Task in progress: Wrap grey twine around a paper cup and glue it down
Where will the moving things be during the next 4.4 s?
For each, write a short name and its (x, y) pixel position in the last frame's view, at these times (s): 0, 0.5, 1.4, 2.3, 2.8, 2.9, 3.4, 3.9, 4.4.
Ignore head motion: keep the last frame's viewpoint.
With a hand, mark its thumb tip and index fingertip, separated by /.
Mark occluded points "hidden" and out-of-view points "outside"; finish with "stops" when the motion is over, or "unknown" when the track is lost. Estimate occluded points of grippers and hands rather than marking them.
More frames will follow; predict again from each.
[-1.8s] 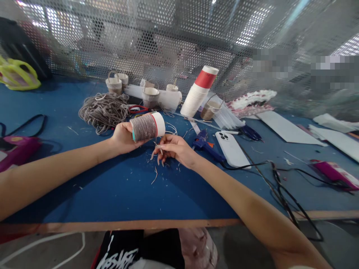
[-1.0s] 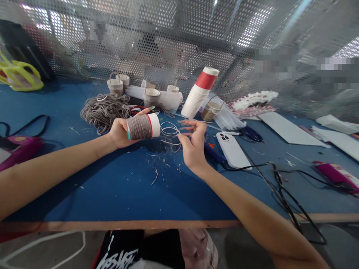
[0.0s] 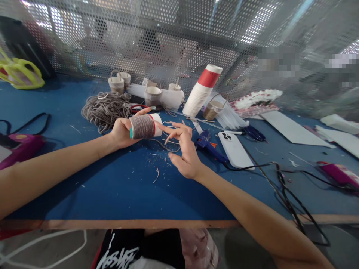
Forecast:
twine-wrapped paper cup: (145, 126) (144, 125) (142, 118) (142, 117) (145, 120) (146, 122) (144, 121) (142, 120) (148, 122)
left hand: (132, 127)/(151, 107) (132, 125)/(147, 106) (133, 122)/(144, 104) (135, 120)/(144, 107) (135, 123)/(146, 109) (135, 124)/(147, 109) (135, 122)/(145, 107) (135, 121)/(142, 106) (137, 125)/(148, 109)
right hand: (171, 157)/(169, 142) (168, 157)/(166, 146) (167, 158)/(158, 148) (164, 155)/(154, 147) (167, 154)/(159, 129) (166, 155)/(157, 132) (167, 156)/(156, 139) (167, 157)/(157, 149) (170, 146)/(174, 138)

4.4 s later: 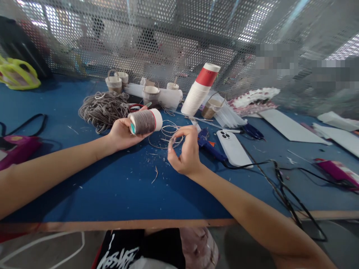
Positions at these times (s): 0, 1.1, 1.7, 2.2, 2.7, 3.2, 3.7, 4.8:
twine-wrapped paper cup: (146, 122) (157, 131) (158, 130) (139, 109) (145, 115) (150, 119) (155, 122) (157, 132)
blue hot glue gun: (208, 145) (208, 145) (208, 145) (208, 145) (204, 143) (210, 125) (195, 128) (191, 134)
left hand: (135, 125)/(146, 108) (154, 146)/(154, 109) (155, 143)/(152, 113) (150, 124)/(128, 100) (151, 131)/(137, 105) (152, 134)/(144, 102) (150, 136)/(146, 109) (154, 143)/(156, 117)
right hand: (169, 146)/(173, 138) (161, 148)/(173, 115) (161, 147)/(172, 115) (168, 151)/(165, 136) (210, 152)/(210, 143) (202, 133)/(203, 136) (181, 136)/(184, 146) (176, 139)/(186, 153)

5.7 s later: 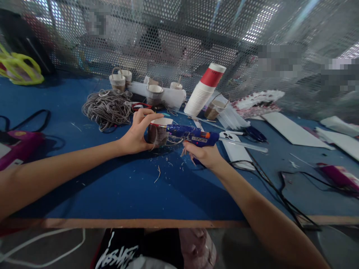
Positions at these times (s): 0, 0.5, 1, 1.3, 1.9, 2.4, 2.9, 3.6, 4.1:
twine-wrapped paper cup: (160, 133) (160, 132) (160, 130) (160, 128) (161, 127) (161, 126) (160, 125) (159, 124) (158, 123)
blue hot glue gun: (192, 135) (192, 135) (195, 134) (197, 134) (199, 133) (202, 132) (204, 132) (206, 131) (207, 131)
left hand: (156, 142)/(162, 117) (155, 142)/(162, 116) (158, 141)/(161, 113) (158, 141)/(160, 112) (158, 143)/(157, 112) (159, 141)/(154, 112) (160, 141)/(153, 112) (159, 141)/(150, 113) (158, 141)/(148, 112)
right hand: (182, 144)/(189, 152) (183, 144)/(189, 151) (184, 143)/(191, 153) (185, 142)/(191, 150) (186, 141)/(192, 149) (188, 141)/(195, 152) (189, 141)/(196, 151) (189, 139)/(196, 149) (191, 140)/(196, 148)

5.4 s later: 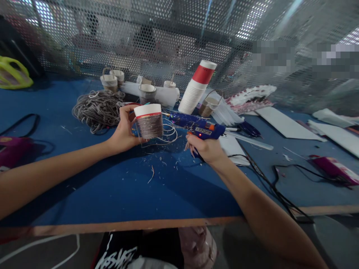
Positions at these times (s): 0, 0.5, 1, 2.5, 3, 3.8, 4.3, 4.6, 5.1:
blue hot glue gun: (199, 126) (199, 126) (199, 125) (198, 127) (199, 126) (192, 136) (188, 138) stops
loose strand of grey twine: (169, 134) (169, 134) (169, 134) (169, 134) (169, 134) (169, 134) (169, 134) (156, 130) (158, 130)
left hand: (152, 141)/(138, 111) (152, 141)/(137, 111) (151, 141)/(136, 111) (151, 140)/(138, 110) (150, 139)/(137, 110) (151, 137)/(142, 105) (150, 133)/(141, 102) (147, 130)/(141, 101) (151, 134)/(144, 105)

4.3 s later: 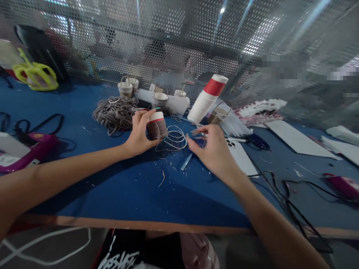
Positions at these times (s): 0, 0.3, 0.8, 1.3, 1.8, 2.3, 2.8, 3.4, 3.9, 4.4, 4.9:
twine-wrapped paper cup: (157, 126) (157, 127) (159, 130) (166, 140) (165, 145) stops
loose strand of grey twine: (175, 139) (170, 137) (173, 138) (180, 139) (181, 140) (181, 142) (182, 142) stops
left hand: (160, 139)/(156, 111) (158, 136)/(156, 110) (162, 140)/(159, 113) (164, 156)/(167, 123) (163, 159)/(169, 127) (161, 162)/(166, 123) (159, 164)/(166, 125) (158, 163)/(165, 123) (158, 164)/(165, 124) (158, 165)/(163, 123) (157, 162)/(162, 121)
right hand: (188, 137)/(198, 133) (160, 140)/(172, 133) (178, 138)/(180, 130) (175, 138)/(188, 140) (182, 136)/(188, 145) (180, 141)/(190, 152) (182, 141)/(190, 149) (183, 143)/(189, 153) (185, 141)/(191, 151) (187, 145)/(196, 156) (191, 147)/(196, 152)

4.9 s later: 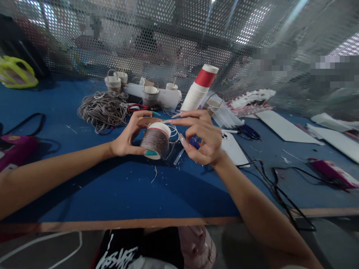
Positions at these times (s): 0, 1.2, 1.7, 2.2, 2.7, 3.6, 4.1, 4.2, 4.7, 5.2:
twine-wrapped paper cup: (155, 140) (155, 136) (159, 134) (157, 133) (156, 131) (156, 131) (156, 131) (156, 133) (155, 137) (154, 137)
right hand: (181, 140)/(187, 145) (178, 145)/(188, 150) (166, 151)/(175, 141) (163, 150)/(176, 146) (163, 150)/(178, 149) (163, 151)/(176, 154) (164, 155)/(172, 147) (167, 151)/(172, 137) (173, 145)/(171, 131) (175, 145)/(172, 140)

